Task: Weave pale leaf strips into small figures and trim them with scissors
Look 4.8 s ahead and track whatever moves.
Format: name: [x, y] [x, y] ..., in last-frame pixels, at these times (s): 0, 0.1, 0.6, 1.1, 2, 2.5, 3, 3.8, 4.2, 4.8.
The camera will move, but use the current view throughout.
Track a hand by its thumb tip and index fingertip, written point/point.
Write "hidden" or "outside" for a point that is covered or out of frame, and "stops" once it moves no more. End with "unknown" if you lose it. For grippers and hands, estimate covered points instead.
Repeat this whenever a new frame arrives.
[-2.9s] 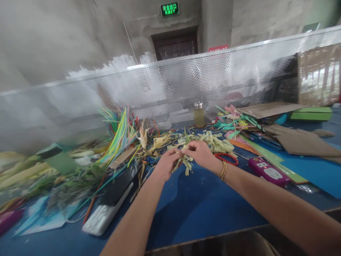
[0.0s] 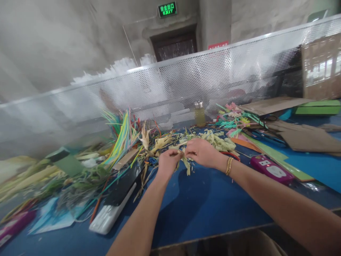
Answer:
pale woven leaf figure: [186, 161] [187, 160] [188, 156] [187, 154] [185, 159] [187, 162] [189, 164] [187, 162] [187, 164] [186, 165]
left hand: [184, 154]/[183, 156] [187, 158]/[185, 158] [188, 153]/[184, 153] [180, 149]/[181, 149] [181, 151]/[178, 158] [185, 154]/[185, 159] [187, 163]/[186, 162] [188, 157]/[184, 159] stops
right hand: [186, 155]/[187, 158] [186, 154]/[187, 157] [187, 150]/[188, 153] [184, 148]/[190, 152] [187, 155]/[191, 157] [186, 157]/[191, 160] [193, 157]/[192, 160] [189, 155]/[185, 155] stops

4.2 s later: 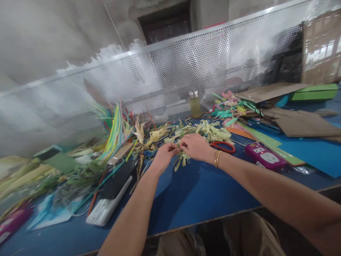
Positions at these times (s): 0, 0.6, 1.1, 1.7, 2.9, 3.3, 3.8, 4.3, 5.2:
pale woven leaf figure: [182, 155] [180, 156] [181, 155] [181, 151] [179, 147] [179, 148] [179, 146] [179, 151] [180, 152]
left hand: [183, 150]/[178, 151] [181, 149]/[175, 151] [181, 150]/[176, 147] [181, 147]/[176, 145] [174, 142]/[169, 140] [174, 143]/[167, 142] [171, 142]/[165, 141] [178, 146]/[172, 145] [179, 144]/[176, 146]
right hand: [183, 147]/[183, 149] [181, 147]/[182, 149] [182, 147]/[180, 148] [182, 144]/[181, 146] [185, 140]/[185, 143] [186, 140]/[187, 142] [186, 137]/[187, 139] [180, 147]/[181, 147] [184, 146]/[185, 149]

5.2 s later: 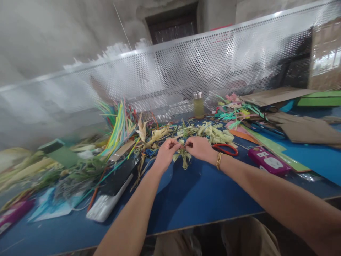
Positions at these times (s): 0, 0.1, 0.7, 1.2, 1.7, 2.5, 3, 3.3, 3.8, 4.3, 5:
left hand: [182, 144]/[179, 146] [181, 144]/[178, 146] [180, 147]/[177, 147] [184, 153]/[183, 151] [184, 151]/[182, 153] [184, 150]/[180, 149] [185, 152]/[179, 147] [183, 149]/[180, 145] [181, 149]/[185, 147] [182, 149]/[182, 151] [183, 150]/[183, 150]
right hand: [186, 147]/[188, 149] [187, 146]/[187, 149] [186, 148]/[187, 150] [185, 149]/[186, 150] [185, 146]/[176, 143] [184, 149]/[186, 151] [184, 149]/[185, 150] [185, 146]/[185, 148] [185, 147]/[185, 149] [185, 145]/[185, 148] [184, 148]/[184, 151]

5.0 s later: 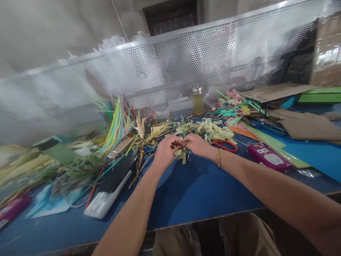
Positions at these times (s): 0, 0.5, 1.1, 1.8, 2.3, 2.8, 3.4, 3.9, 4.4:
pale woven leaf figure: [182, 151] [183, 148] [185, 147] [185, 145] [187, 148] [180, 142] [179, 141] [180, 143] [180, 137]
left hand: [182, 147]/[182, 146] [182, 144]/[181, 146] [181, 145]/[181, 146] [180, 144]/[182, 138] [189, 150]/[192, 147] [179, 139]/[173, 137] [179, 137]/[176, 141] [177, 136]/[174, 143] [181, 139]/[178, 137]
right hand: [183, 144]/[183, 148] [184, 140]/[186, 143] [189, 133]/[190, 137] [186, 134]/[186, 139] [186, 135]/[187, 137] [184, 131]/[182, 134] [178, 146]/[181, 146] [177, 146]/[181, 146] [178, 141]/[180, 140]

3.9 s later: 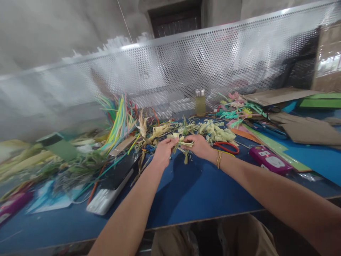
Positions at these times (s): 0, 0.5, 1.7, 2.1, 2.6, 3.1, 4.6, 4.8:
red and yellow handled scissors: [220, 146] [220, 146] [220, 146] [220, 146] [220, 146] [220, 146] [195, 129] [195, 132]
left hand: [180, 137]/[177, 143] [184, 139]/[180, 137] [180, 136]/[177, 142] [179, 135]/[180, 138] [182, 138]/[177, 140] [178, 137]/[173, 138] [183, 143]/[180, 131] [188, 145]/[185, 133]
right hand: [180, 146]/[183, 146] [181, 141]/[183, 140] [182, 139]/[185, 143] [184, 138]/[186, 140] [188, 132]/[188, 134] [213, 135]/[215, 137] [188, 135]/[191, 126] [187, 138]/[190, 129]

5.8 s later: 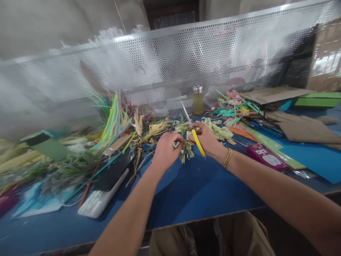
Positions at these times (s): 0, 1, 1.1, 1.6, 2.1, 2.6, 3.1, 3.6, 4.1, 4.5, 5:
red and yellow handled scissors: [194, 133] [190, 136] [191, 136] [192, 136] [191, 136] [191, 136] [192, 136] [191, 137] stops

